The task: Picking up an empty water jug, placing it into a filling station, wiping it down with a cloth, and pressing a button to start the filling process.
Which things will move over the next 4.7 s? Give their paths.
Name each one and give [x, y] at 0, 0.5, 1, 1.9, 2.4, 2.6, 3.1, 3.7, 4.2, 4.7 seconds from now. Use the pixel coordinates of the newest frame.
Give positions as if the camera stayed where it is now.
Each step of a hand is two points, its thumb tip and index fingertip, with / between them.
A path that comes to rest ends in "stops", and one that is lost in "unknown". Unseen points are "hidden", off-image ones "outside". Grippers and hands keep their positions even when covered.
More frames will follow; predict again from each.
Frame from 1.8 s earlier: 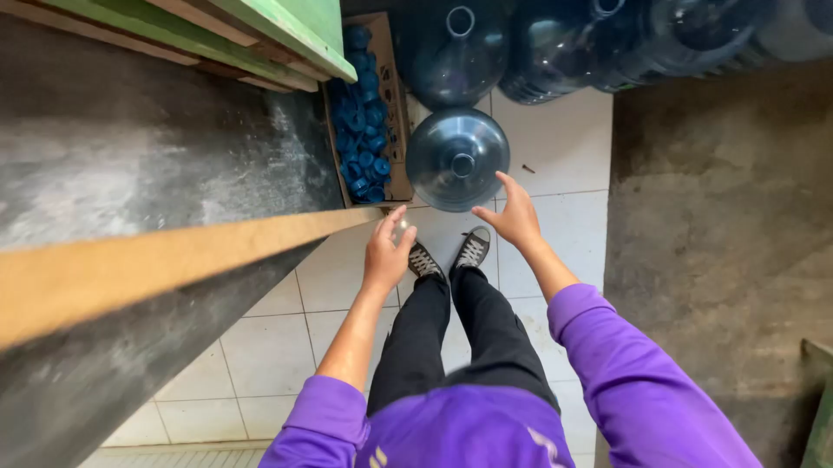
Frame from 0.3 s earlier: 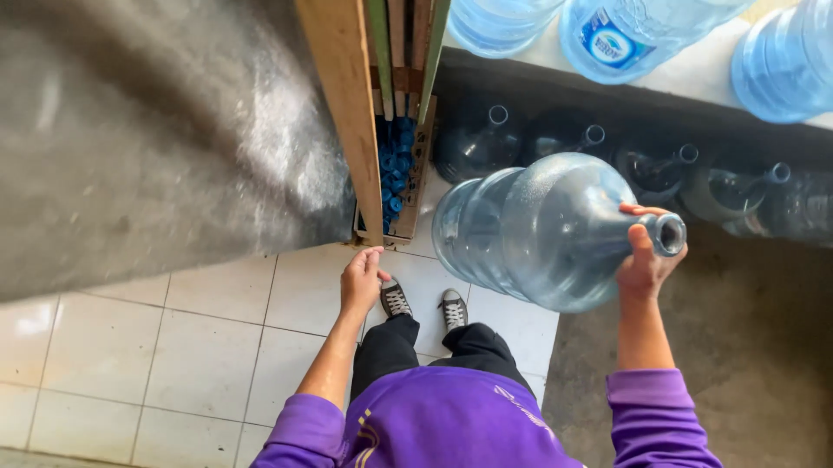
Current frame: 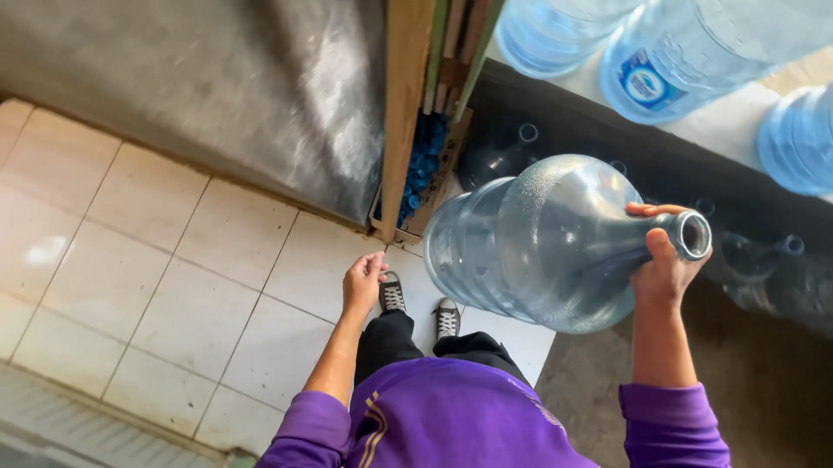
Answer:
clear unlabeled water jug: [544, 244] [390, 292] [262, 366] outside outside outside outside outside outside outside
left hand: [378, 256]/[385, 257] [244, 323]/[262, 308] [185, 416]/[188, 403] outside outside outside outside outside outside outside
right hand: [651, 232]/[648, 216] [485, 231]/[475, 197] [321, 250]/[300, 210] outside outside outside outside outside unknown

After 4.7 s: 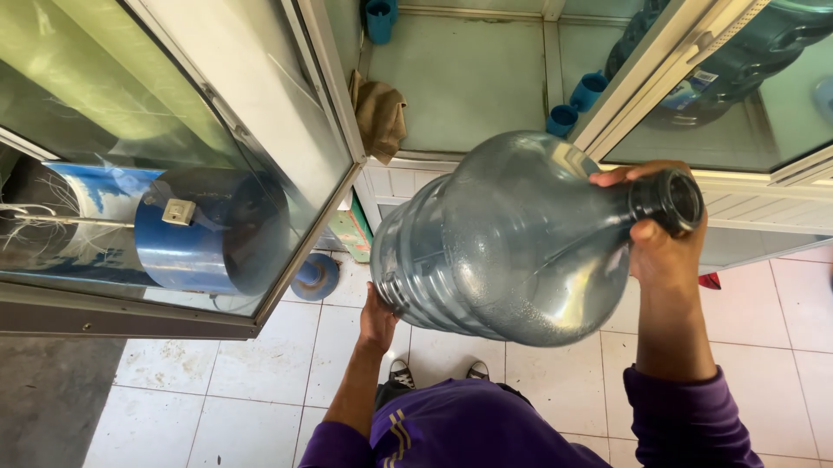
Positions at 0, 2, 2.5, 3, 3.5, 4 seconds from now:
clear unlabeled water jug: [510, 242] [479, 33] [497, 15] outside outside outside
left hand: [367, 284]/[387, 272] [425, 147]/[400, 145] [411, 114]/[393, 116] [420, 71]/[397, 83] [422, 36]/[400, 58] [420, 37]/[399, 58]

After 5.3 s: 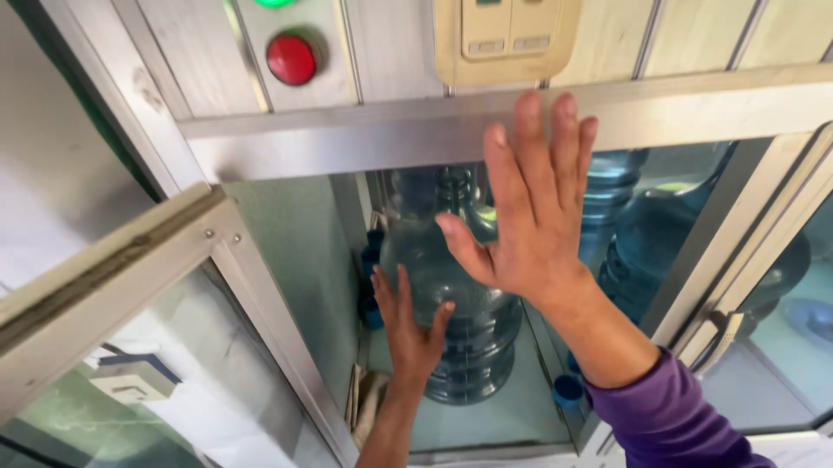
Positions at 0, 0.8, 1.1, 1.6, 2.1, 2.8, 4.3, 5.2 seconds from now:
clear unlabeled water jug: [458, 292] [460, 307] [459, 305] [455, 278] [453, 266] [450, 282] stops
tan cloth: [371, 400] [371, 400] [371, 400] [371, 400] [371, 400] [371, 400] [434, 401] [506, 372]
left hand: [449, 307]/[401, 268] [454, 317]/[421, 279] [454, 318]/[422, 279] [452, 302]/[419, 265] [450, 287]/[415, 253] [404, 332]/[367, 313] [419, 414]/[412, 398] [414, 408]/[393, 397]
right hand: [440, 222]/[493, 137] [424, 179]/[455, 93] [424, 177]/[455, 94] [459, 228]/[496, 162] [503, 260]/[531, 232] [519, 304]/[533, 287] [434, 465]/[429, 419] [510, 385]/[512, 369]

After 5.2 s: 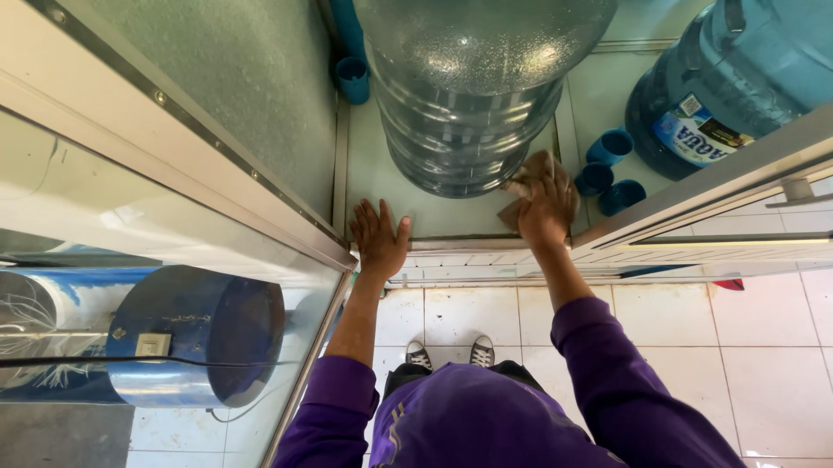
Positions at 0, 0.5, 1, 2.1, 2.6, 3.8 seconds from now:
tan cloth: [536, 190] [461, 231] [533, 210] [400, 214] [364, 150] [447, 224]
left hand: [408, 219]/[383, 204] [414, 218]/[385, 205] [417, 218]/[385, 202] [444, 239]/[419, 214] [377, 144]/[370, 144] [473, 251]/[467, 236]
right hand: [523, 201]/[530, 183] [445, 252]/[431, 241] [522, 225]/[526, 212] [484, 227]/[497, 206] [484, 230]/[496, 207] [504, 219]/[500, 207]

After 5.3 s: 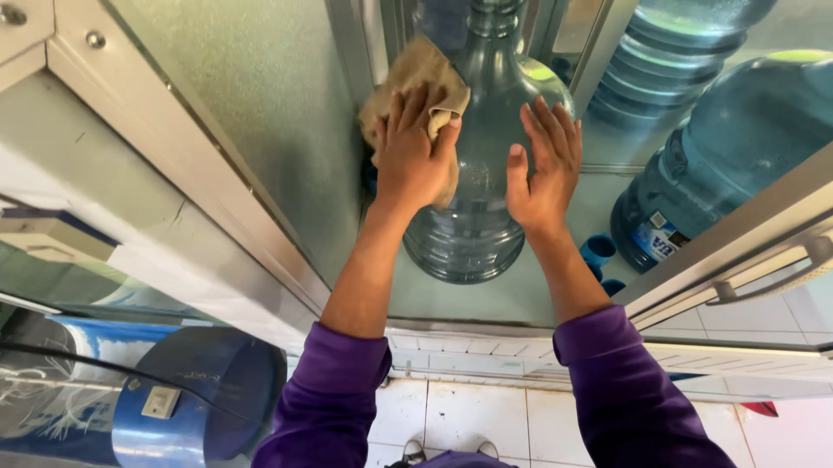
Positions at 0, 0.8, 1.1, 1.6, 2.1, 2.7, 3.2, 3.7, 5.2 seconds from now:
tan cloth: [414, 107] [431, 101] [438, 136] [417, 105] [384, 120] [408, 150] [414, 117] [471, 137] [512, 132]
left hand: [452, 116]/[443, 98] [461, 80]/[445, 90] [477, 194]/[476, 141] [441, 74]/[435, 85] [382, 106]/[390, 109] [448, 168]/[420, 134] [447, 105]/[439, 87] [536, 176]/[529, 135] [459, 89]/[444, 63]
right hand: [517, 145]/[522, 110] [531, 152]/[528, 113] [525, 151]/[524, 110] [533, 151]/[528, 111] [532, 153]/[526, 112] [528, 155]/[524, 114] [527, 154]/[524, 117] [605, 136]/[598, 94] [520, 81]/[521, 81]

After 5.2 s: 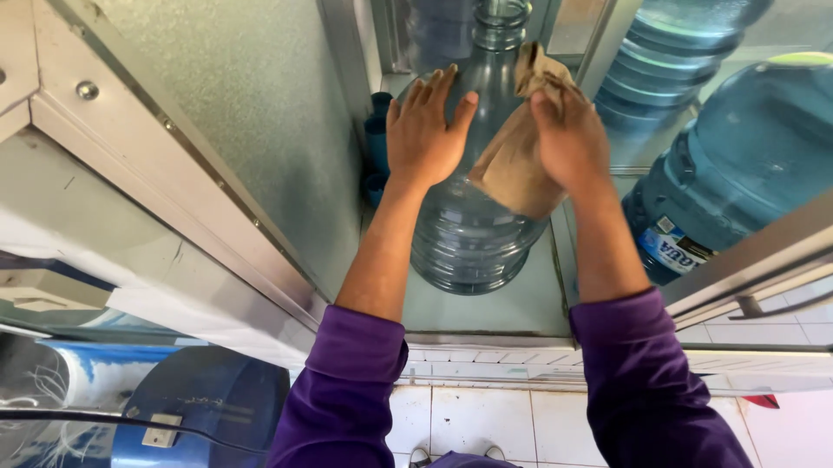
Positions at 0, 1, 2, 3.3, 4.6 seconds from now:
tan cloth: [527, 140] [551, 115] [524, 155] [547, 132] [474, 122]
left hand: [472, 96]/[454, 68] [475, 100]/[456, 70] [475, 99]/[458, 66] [488, 101]/[458, 68] [390, 96]/[367, 54]
right hand: [538, 88]/[536, 86] [536, 64]/[522, 76] [532, 132]/[547, 100] [558, 82]/[554, 82] [412, 124]/[412, 93]

